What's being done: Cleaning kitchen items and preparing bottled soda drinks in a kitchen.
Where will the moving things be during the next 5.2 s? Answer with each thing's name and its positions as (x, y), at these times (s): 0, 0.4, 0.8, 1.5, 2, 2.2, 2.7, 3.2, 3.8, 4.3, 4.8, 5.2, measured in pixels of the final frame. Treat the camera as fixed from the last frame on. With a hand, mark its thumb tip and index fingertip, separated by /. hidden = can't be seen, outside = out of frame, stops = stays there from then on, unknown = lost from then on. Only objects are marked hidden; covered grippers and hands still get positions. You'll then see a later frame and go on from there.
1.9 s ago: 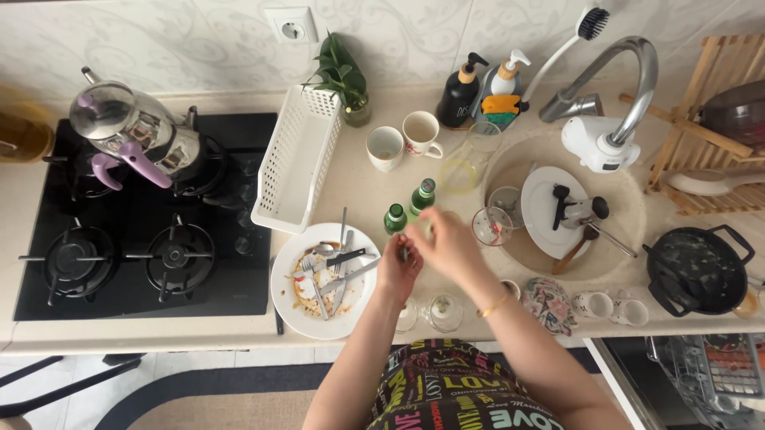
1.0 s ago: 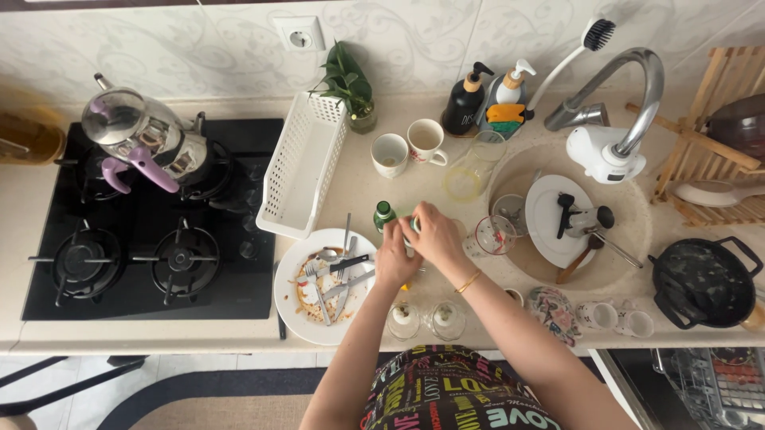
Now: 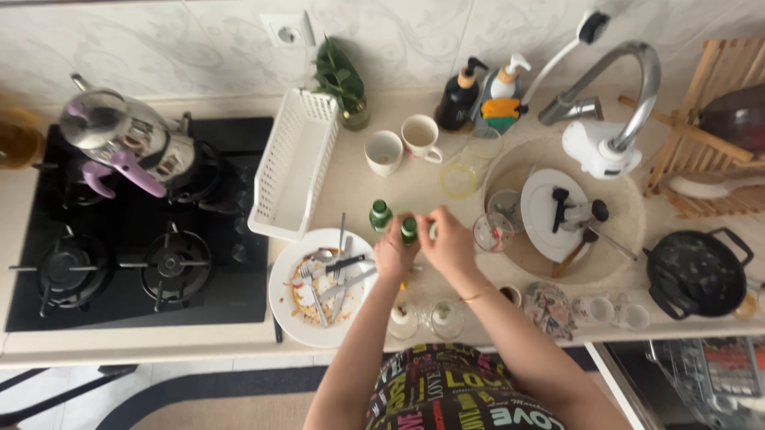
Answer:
green glass soda bottle: (409, 229) (405, 237) (405, 237) (405, 237) (405, 237) (405, 237) (410, 239) (454, 290) (502, 320) stops
colorful bottle opener: hidden hidden hidden hidden (447, 283) (446, 283) hidden hidden (458, 303) stops
metal bottle caps: hidden (413, 284) (401, 283) (430, 284) hidden hidden hidden hidden (467, 283) stops
left hand: (422, 235)/(408, 217) (405, 255)/(421, 260) (400, 256)/(404, 266) (410, 256)/(431, 255) (408, 262)/(414, 256) (390, 262)/(390, 257) (421, 240)/(408, 224) (451, 301)/(440, 271) (420, 333)/(420, 315) (416, 338)/(418, 321) (407, 340)/(410, 322) (413, 339)/(416, 322)
right hand: (417, 220)/(429, 226) (409, 272)/(419, 268) (436, 277)/(442, 267) (428, 296)/(428, 272) (458, 282)/(455, 270) (466, 280)/(461, 274) (437, 270)/(437, 259) (446, 310)/(445, 269) (519, 326)/(500, 302) (519, 330)/(502, 304) (517, 338)/(504, 310) (517, 333)/(501, 312)

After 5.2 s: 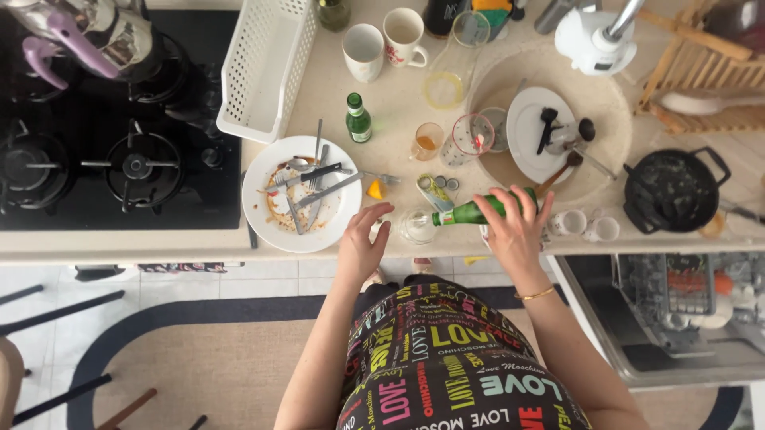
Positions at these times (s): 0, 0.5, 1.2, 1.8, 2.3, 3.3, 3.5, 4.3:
green glass soda bottle: (482, 209) (479, 205) (479, 195) (463, 194) (397, 143) (378, 146) stops
green glass soda bottle: (357, 119) (357, 119) (357, 119) (357, 119) (354, 115) (393, 196) (410, 208) (418, 207)
left hand: (387, 225)/(390, 208) (392, 231)/(394, 215) (391, 236)/(391, 220) (387, 223)/(388, 206) (370, 115)/(338, 91) (393, 208)/(375, 184) (398, 223)/(377, 191) (341, 254)/(325, 229)
right hand: (494, 223)/(478, 201) (493, 218)/(472, 200) (489, 201)/(467, 193) (480, 203)/(462, 184) (383, 161)/(395, 129) (395, 234)/(388, 177) (409, 234)/(405, 193) (439, 222)/(423, 193)

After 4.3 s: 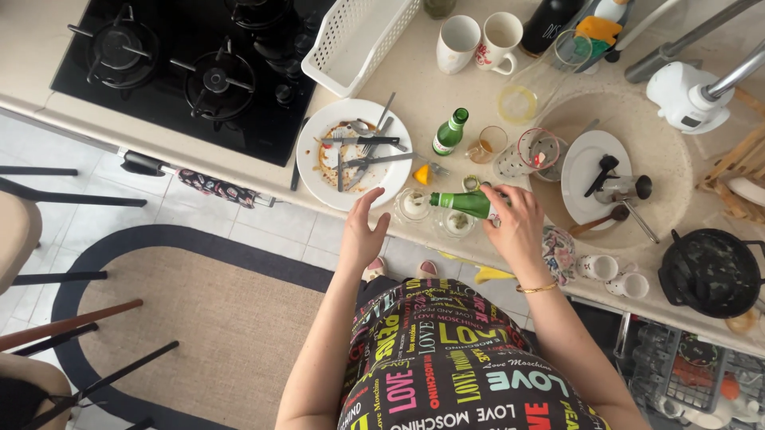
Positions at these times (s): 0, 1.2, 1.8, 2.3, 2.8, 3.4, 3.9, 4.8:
green glass soda bottle: (469, 203) (471, 202) (470, 202) (467, 193) (461, 188) (457, 224) (455, 211) (463, 142)
metal bottle caps: (473, 184) (473, 184) (473, 184) (473, 184) (473, 184) (473, 184) (490, 176) (518, 161)
left hand: (386, 218)/(380, 189) (387, 218)/(383, 193) (387, 219)/(384, 194) (388, 219)/(385, 194) (391, 218)/(389, 194) (465, 223)/(462, 204) (447, 206)/(444, 192) (472, 132)/(454, 101)
right hand: (487, 220)/(483, 187) (492, 216)/(480, 186) (490, 214)/(476, 185) (491, 202)/(467, 181) (483, 195)/(462, 175) (460, 249)/(464, 210) (492, 199)/(490, 194) (511, 146)/(508, 165)

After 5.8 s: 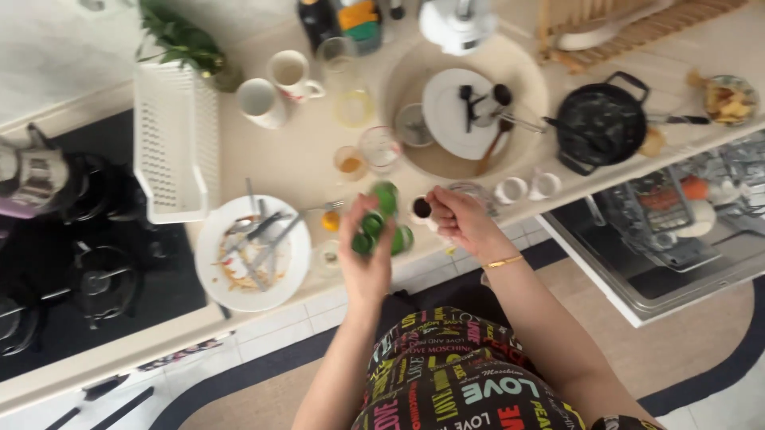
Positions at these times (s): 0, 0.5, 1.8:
green glass soda bottle: (380, 208) (540, 264) (577, 310)
green glass soda bottle: (380, 242) (557, 288) (598, 337)
white cabinet door: hidden (528, 228) (599, 238)
left hand: (390, 225)/(370, 202) (571, 273)/(556, 256) (612, 322)/(598, 306)
right hand: (440, 192)/(432, 205) (534, 235)/(526, 232) (558, 250)/(555, 252)

